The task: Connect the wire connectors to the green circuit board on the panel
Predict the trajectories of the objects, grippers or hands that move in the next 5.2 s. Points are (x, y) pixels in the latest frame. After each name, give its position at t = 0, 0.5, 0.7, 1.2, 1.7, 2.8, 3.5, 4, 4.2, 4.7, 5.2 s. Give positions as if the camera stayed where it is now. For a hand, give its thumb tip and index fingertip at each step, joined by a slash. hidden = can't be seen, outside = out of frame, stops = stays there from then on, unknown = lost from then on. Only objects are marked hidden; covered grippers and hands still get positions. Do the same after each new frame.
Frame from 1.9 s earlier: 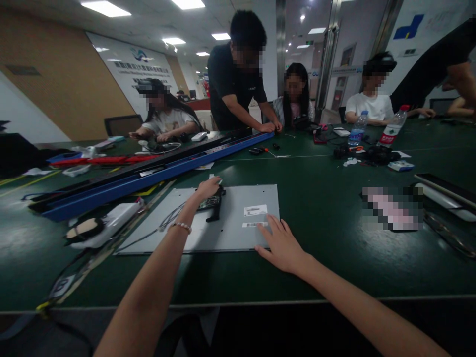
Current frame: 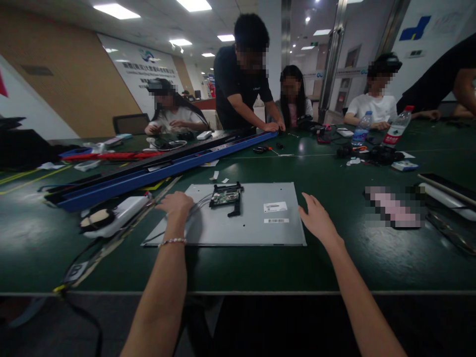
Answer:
grey metal display panel: (233, 213) (248, 214) (255, 215) (271, 216) (289, 218) (293, 219) stops
green circuit board in black bracket: (225, 197) (225, 197) (225, 197) (225, 197) (225, 197) (287, 208) stops
left hand: (190, 197)/(182, 197) (199, 197)/(192, 198) (198, 199)/(194, 200) (213, 197)/(210, 199) (226, 198)/(223, 205) (231, 197)/(227, 203) stops
right hand: (301, 207)/(304, 193) (304, 212)/(308, 202) (304, 212)/(308, 203) (304, 214)/(309, 205) (307, 212)/(309, 204) (298, 210)/(303, 219) (299, 211)/(300, 212) stops

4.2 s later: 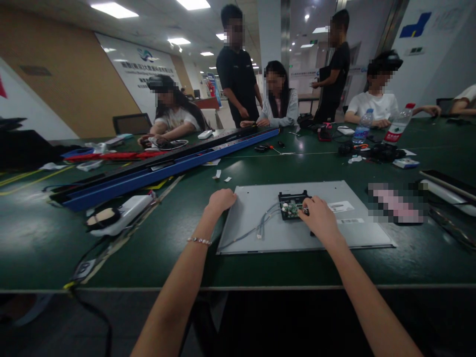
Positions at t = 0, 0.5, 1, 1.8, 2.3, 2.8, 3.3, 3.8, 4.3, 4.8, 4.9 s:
short white tape piece: (228, 179) (228, 179) (228, 179) (228, 179) (228, 179) (228, 179) (228, 179) (228, 179) (271, 178) (297, 191) (297, 190)
left hand: (235, 195)/(230, 200) (235, 195)/(230, 200) (234, 196)/(230, 200) (235, 195)/(230, 200) (235, 195)/(230, 200) (235, 195)/(230, 200) (234, 195)/(229, 199) (223, 183)/(227, 178) (267, 178)/(268, 180) (291, 194)/(292, 197) (292, 195)/(293, 197)
right hand: (301, 210)/(304, 210) (301, 210)/(304, 210) (301, 210)/(304, 210) (301, 210)/(304, 209) (301, 207)/(304, 209) (305, 200)/(303, 194) (333, 204)/(330, 194) stops

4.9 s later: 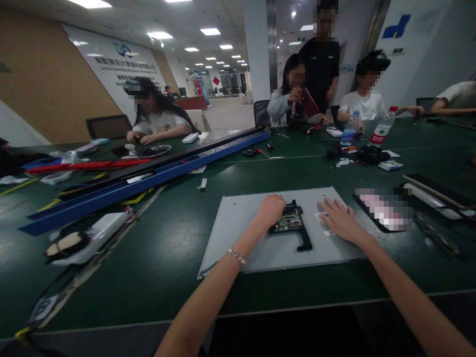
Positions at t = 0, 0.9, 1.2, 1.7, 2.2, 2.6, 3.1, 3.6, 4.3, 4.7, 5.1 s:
grey wire cable with connectors: (250, 238) (250, 238) (250, 238) (250, 238) (250, 238) (259, 242) (250, 237) (256, 232) (259, 240) (257, 244) (255, 243)
long white tape strip: (203, 183) (203, 183) (203, 183) (206, 183) (244, 212) (257, 241) (255, 238) stops
left hand: (282, 207)/(283, 209) (261, 192)/(266, 189) (203, 188)/(201, 179) (204, 186)/(206, 187) (236, 215)/(241, 217) (249, 238)/(253, 234) (247, 253)/(245, 236) (247, 255)/(253, 235) (256, 245)/(259, 239) (255, 246)/(254, 236) (254, 244)/(251, 234)
right hand: (323, 216)/(320, 204) (323, 217)/(320, 205) (323, 217)/(320, 206) (323, 216)/(319, 205) (279, 234)/(269, 213) (254, 251)/(240, 227) (271, 229)/(268, 228) (263, 249)/(254, 249) (259, 279)/(256, 253) (267, 279)/(259, 260) (267, 279)/(258, 260)

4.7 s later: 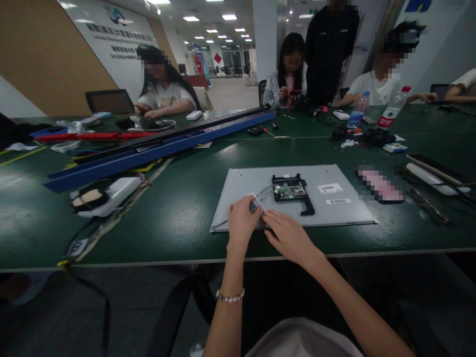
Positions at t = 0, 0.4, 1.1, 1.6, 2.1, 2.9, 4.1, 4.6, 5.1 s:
grey metal display panel: (287, 196) (287, 196) (285, 196) (263, 195) (227, 192) (215, 192) stops
green circuit board in black bracket: (289, 190) (289, 190) (289, 190) (289, 190) (289, 190) (212, 185) (203, 175) stops
grey wire cable with connectors: (262, 195) (260, 191) (172, 190) (172, 190) (172, 190) (172, 190) (171, 183) (141, 204) (141, 204)
long white tape strip: (257, 200) (255, 199) (253, 197) (253, 197) (253, 197) (253, 197) hidden (177, 158) (207, 161)
left hand: (257, 207)/(256, 199) (257, 206)/(254, 197) (253, 199)/(250, 186) (251, 200)/(252, 190) (252, 203)/(252, 193) (224, 201)/(211, 186) (166, 195)/(168, 198) (173, 161)/(173, 164) (199, 163)/(205, 161)
right hand: (268, 232)/(260, 217) (268, 232)/(260, 218) (336, 197)/(331, 184) (310, 202)/(306, 188) (263, 204)/(261, 191) (246, 202)/(245, 189) stops

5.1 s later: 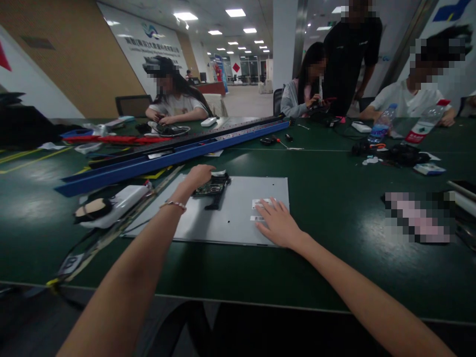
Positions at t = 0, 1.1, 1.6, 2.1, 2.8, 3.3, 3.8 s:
grey metal display panel: (222, 208) (222, 208) (222, 208) (222, 208) (222, 208) (235, 216) (257, 222)
left hand: (210, 173)/(216, 171) (218, 177)/(221, 176) (221, 175)/(222, 176) (217, 170)/(220, 170) (181, 188)/(175, 181) (176, 193)/(176, 193) (190, 197)/(190, 194)
right hand: (257, 224)/(256, 207) (257, 224)/(256, 207) (256, 224)/(256, 207) (256, 223)/(256, 206) (263, 232)/(262, 212) (295, 210)/(293, 196) (326, 215)/(323, 200)

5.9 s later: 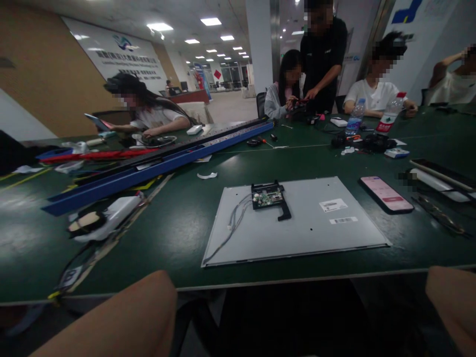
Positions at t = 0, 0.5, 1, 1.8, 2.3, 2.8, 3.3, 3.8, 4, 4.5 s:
green circuit board in black bracket: (268, 197) (268, 197) (268, 197) (274, 201) (287, 207) (289, 212) (287, 212) (289, 211) stops
long white tape strip: (204, 177) (204, 177) (204, 177) (204, 177) (204, 177) (211, 175) (217, 179) (224, 183) (227, 185) (259, 208)

